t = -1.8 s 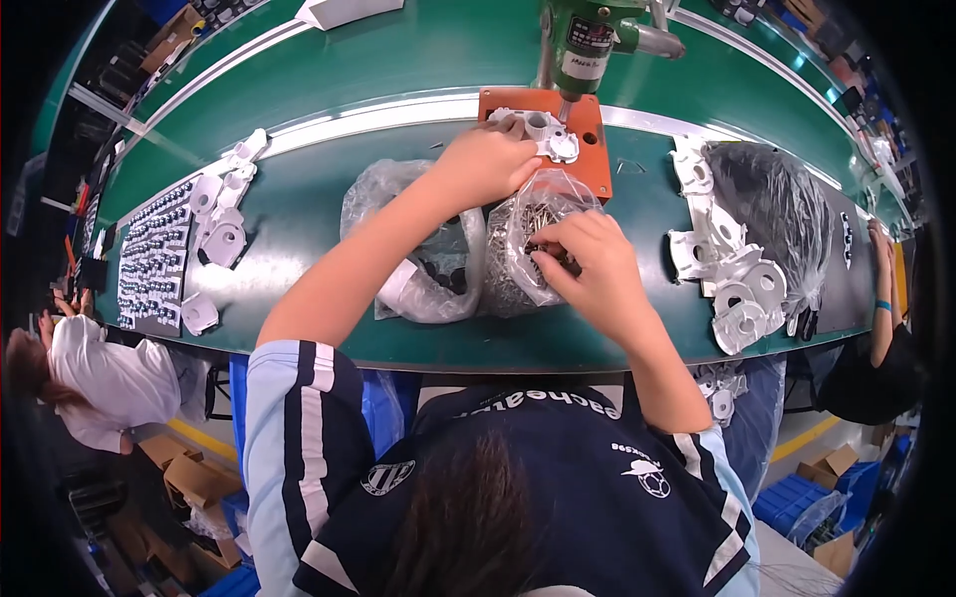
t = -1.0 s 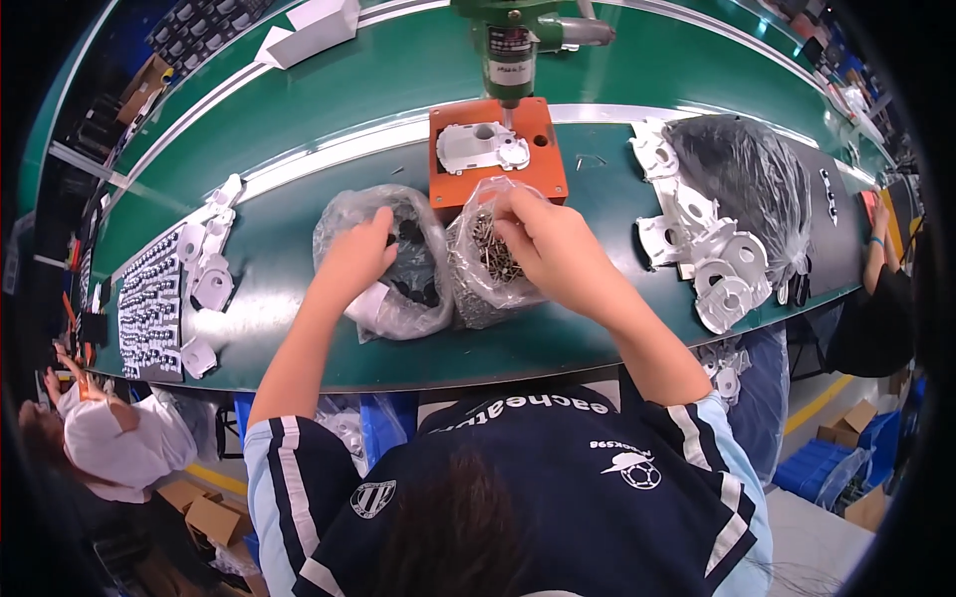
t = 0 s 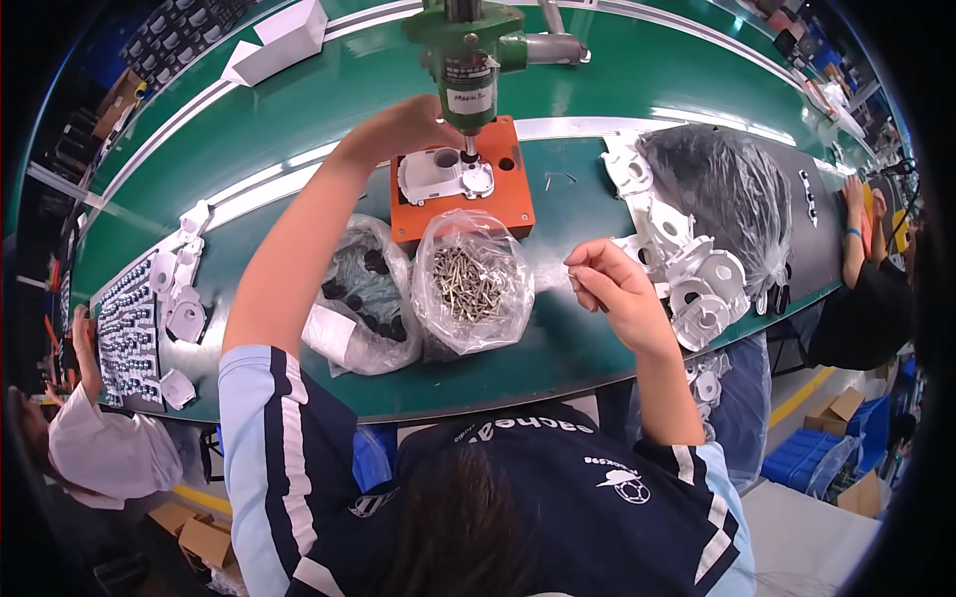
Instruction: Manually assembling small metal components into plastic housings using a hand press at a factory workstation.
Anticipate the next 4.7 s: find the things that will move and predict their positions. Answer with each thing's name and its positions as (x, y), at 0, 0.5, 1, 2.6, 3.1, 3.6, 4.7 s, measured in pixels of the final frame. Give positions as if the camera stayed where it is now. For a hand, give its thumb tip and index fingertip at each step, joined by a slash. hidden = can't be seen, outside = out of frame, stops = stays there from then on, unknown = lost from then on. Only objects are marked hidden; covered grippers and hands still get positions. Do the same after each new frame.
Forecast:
white plastic housing assembly: (444, 175) (444, 175) (444, 175) (423, 173) (403, 172) (454, 176) (356, 142)
metal hand press lever: (551, 15) (551, 15) (551, 15) (568, 2) (451, 18) (574, 1) outside
small metal pin: (572, 275) (557, 276) (534, 203) (471, 154) hidden hidden hidden
left hand: (462, 141)/(465, 127) (469, 153)/(473, 143) (410, 167)/(414, 157) (458, 216)/(439, 181) (430, 223)/(406, 192) (445, 181)/(443, 145) (195, 313)/(176, 302)
right hand: (580, 270)/(572, 263) (567, 264)/(556, 269) (547, 201)/(536, 201) (542, 44)/(543, 40) (467, 65)/(469, 89) outside (725, 163)/(727, 149)

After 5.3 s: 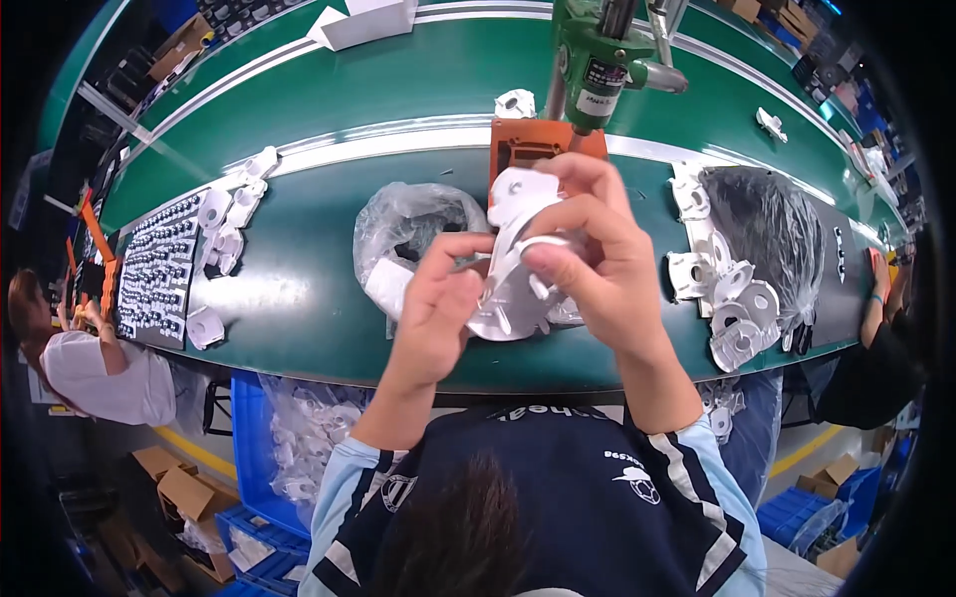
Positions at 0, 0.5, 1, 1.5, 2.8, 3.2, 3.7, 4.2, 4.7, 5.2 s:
white plastic housing cover: (515, 216) (508, 230) (503, 220) (517, 213) (504, 186) (550, 159) (542, 165) stops
white plastic plate with posts: (526, 272) (510, 274) (509, 267) (530, 264) (510, 196) (555, 168) (547, 174) stops
small black plastic gear: hidden hidden hidden hidden hidden hidden hidden (449, 236) (509, 142) (569, 161)
small metal pin: hidden hidden hidden hidden hidden hidden hidden hidden (566, 257) (636, 230)
left hand: (471, 273)/(484, 231) (438, 250)/(502, 218) (435, 248)/(496, 218) (476, 261)/(508, 215) (491, 233)/(482, 208) (526, 173)/(529, 165) (511, 186)/(518, 175) (427, 265)/(433, 258) (513, 138)/(512, 135) (577, 151)/(579, 146)
right hand: (529, 255)/(530, 233) (533, 227)/(537, 220) (523, 223)/(526, 213) (542, 210)/(553, 192) (582, 263)/(619, 178) (547, 292)/(541, 272) (551, 287)/(546, 263) (546, 278)/(550, 266) (574, 266)/(575, 252) (645, 241)/(637, 233)

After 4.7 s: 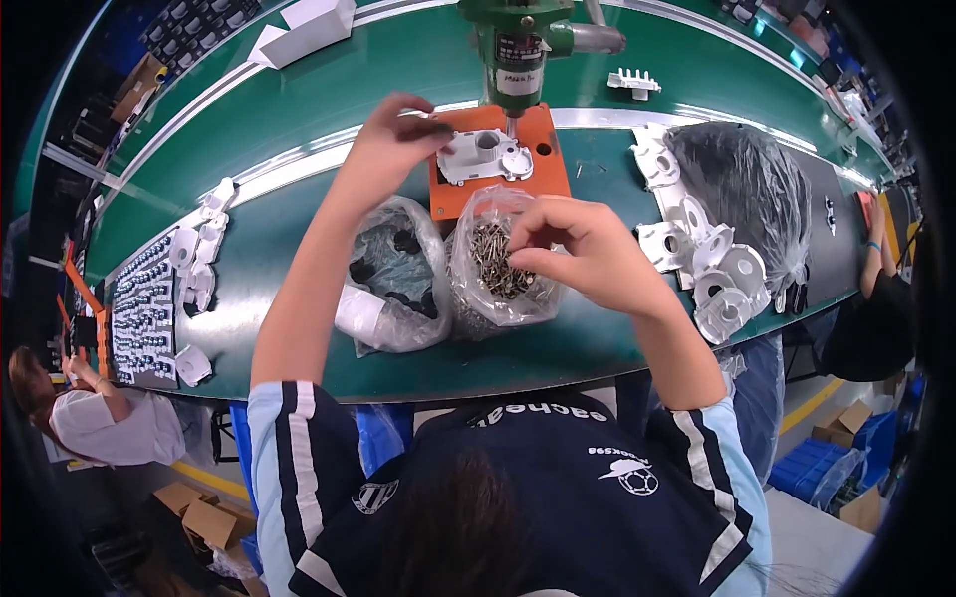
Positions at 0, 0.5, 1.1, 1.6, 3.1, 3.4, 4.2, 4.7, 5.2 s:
white plastic housing cover: (482, 155) (482, 155) (482, 155) (490, 151) (416, 138) (501, 150) (645, 47) stops
white plastic plate with posts: (485, 163) (485, 163) (485, 163) (493, 160) (423, 145) (507, 161) (644, 45) stops
white plastic housing cover: (191, 364) (191, 364) (191, 364) (191, 364) (191, 364) (191, 364) (191, 364) (190, 376) (253, 297)
white plastic plate with posts: hidden hidden hidden hidden hidden hidden (692, 221) (701, 158) (568, 239)
metal hand press lever: (593, 10) (593, 10) (593, 10) (593, 10) (585, 106) (634, 8) outside stops
small black plastic gear: (444, 137) (515, 145) (510, 149) (511, 151) (511, 151) (511, 151) hidden hidden hidden
small metal pin: (509, 254) (591, 210) (556, 156) (516, 138) hidden hidden hidden hidden hidden
left hand: (444, 133)/(444, 130) (520, 134)/(522, 127) (516, 141)/(522, 129) (461, 146)/(469, 128) (421, 195)/(415, 187) (491, 165)/(474, 137) (389, 134)/(362, 98) (185, 340)/(165, 364) (242, 287)/(206, 272)
right hand: (521, 262)/(519, 247) (603, 220)/(593, 213) (561, 155)/(558, 133) (522, 137)/(513, 117) (597, 247)/(571, 219) outside (696, 232)/(696, 210) (721, 184)/(744, 139) (593, 259)/(575, 208)

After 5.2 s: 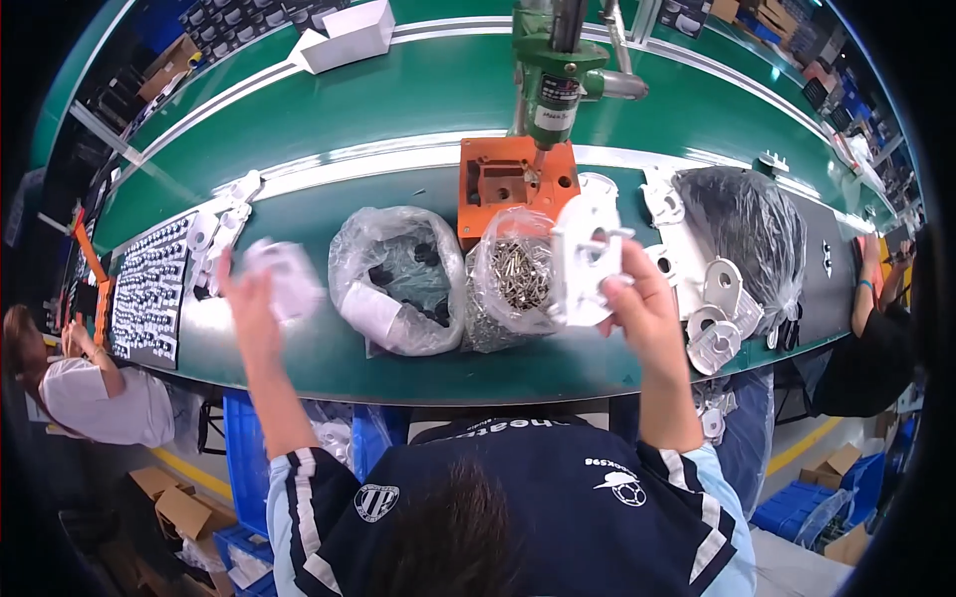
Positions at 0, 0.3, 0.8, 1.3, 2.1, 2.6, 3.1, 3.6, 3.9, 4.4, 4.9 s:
white plastic housing cover: (281, 279) (471, 247) (461, 275) (450, 297) (428, 185) (520, 177) (514, 181) stops
white plastic plate with posts: (586, 257) (510, 281) (486, 315) (484, 309) (444, 191) (527, 186) (516, 190) stops
small black plastic gear: hidden hidden hidden hidden hidden hidden hidden (439, 250) (428, 253) (520, 133) (551, 172)
small metal pin: hidden hidden hidden hidden hidden hidden hidden (547, 267) (598, 292) (612, 295) (638, 299)
left hand: (267, 270)/(232, 251) (438, 266)/(445, 214) (433, 322)/(449, 257) (461, 358)/(432, 263) (417, 232)/(404, 212) (505, 200)/(502, 194) (470, 204)/(474, 195) (432, 267)/(428, 248) (419, 262)/(419, 245) (507, 122)/(505, 127) (542, 166)/(537, 165)
right hand: (605, 277)/(592, 234) (528, 311)/(544, 238) (514, 327)/(510, 279) (516, 325)/(538, 277) (526, 292)/(528, 271) (521, 294)/(513, 275) (516, 280)/(519, 272) (551, 271)/(554, 263) (600, 291)/(607, 283) (620, 299)/(616, 289) (642, 306)/(640, 297)

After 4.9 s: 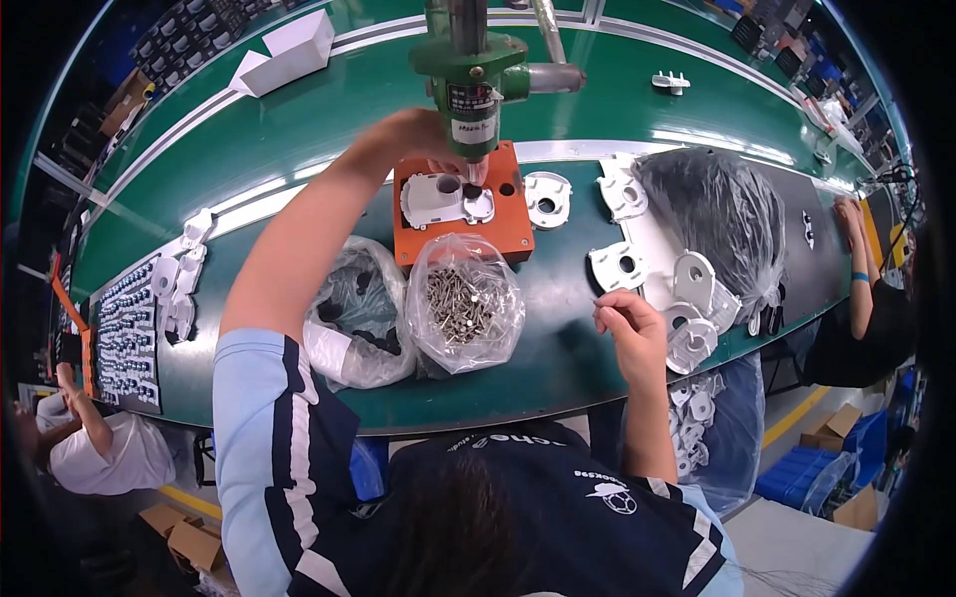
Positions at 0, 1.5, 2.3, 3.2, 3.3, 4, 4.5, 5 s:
white plastic housing cover: (445, 199) (445, 196) (467, 191) (456, 195) (456, 194) (361, 141) (348, 125) (381, 96)
white plastic plate with posts: (448, 207) (450, 206) (474, 201) (469, 206) (469, 205) (363, 155) (352, 132) (381, 95)
metal hand press lever: (547, 27) (547, 27) (591, 19) (553, 8) (533, 22) stops
small black plastic gear: (472, 190) (461, 191) (461, 191) (461, 191) (458, 194) (351, 122) hidden hidden
small metal pin: (596, 304) (479, 179) (506, 174) hidden hidden hidden hidden hidden
left hand: (475, 173)/(471, 173) (420, 221)/(436, 207) (443, 214)/(449, 208) (463, 193)/(459, 150) (459, 195)/(460, 153) (393, 132)/(378, 109) (378, 127)/(347, 101) (205, 272)/(186, 255)
right hand: (601, 312)/(597, 304) (485, 183)/(470, 162) outside outside (619, 2)/outside (587, 286)/(598, 243) (601, 273)/(620, 246) (637, 276)/(642, 250)

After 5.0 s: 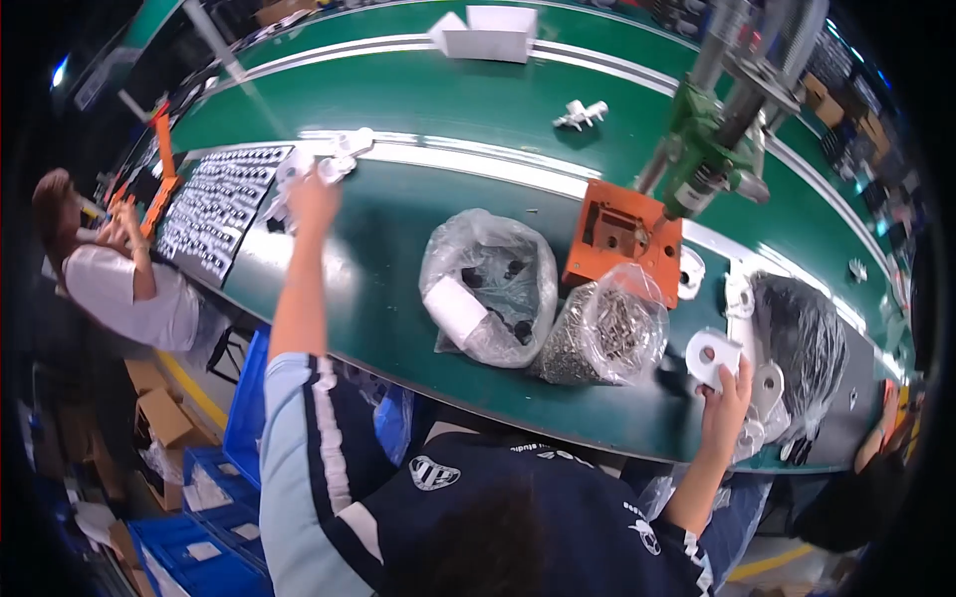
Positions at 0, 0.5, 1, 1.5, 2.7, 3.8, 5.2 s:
white plastic plate with posts: (713, 358) (731, 350) (588, 360) (608, 312) (618, 238) stops
white plastic housing cover: (288, 209) (360, 220) (591, 329) (615, 269) (620, 230) stops
small black plastic gear: hidden hidden hidden hidden hidden (517, 250) (638, 234)
small metal pin: hidden hidden hidden hidden hidden (625, 306) (697, 286)
left hand: (335, 188)/(322, 164) (316, 203)/(320, 194) (566, 265)/(574, 282) (539, 251)/(561, 239) (593, 252)/(600, 236) (519, 251)/(516, 239) (647, 223)/(645, 219)
right hand: (725, 363)/(735, 343) (761, 384)/(746, 359) (569, 419)/(580, 382) (573, 363)/(584, 342) (595, 334)/(599, 320) (630, 316)/(630, 300) (703, 298)/(699, 283)

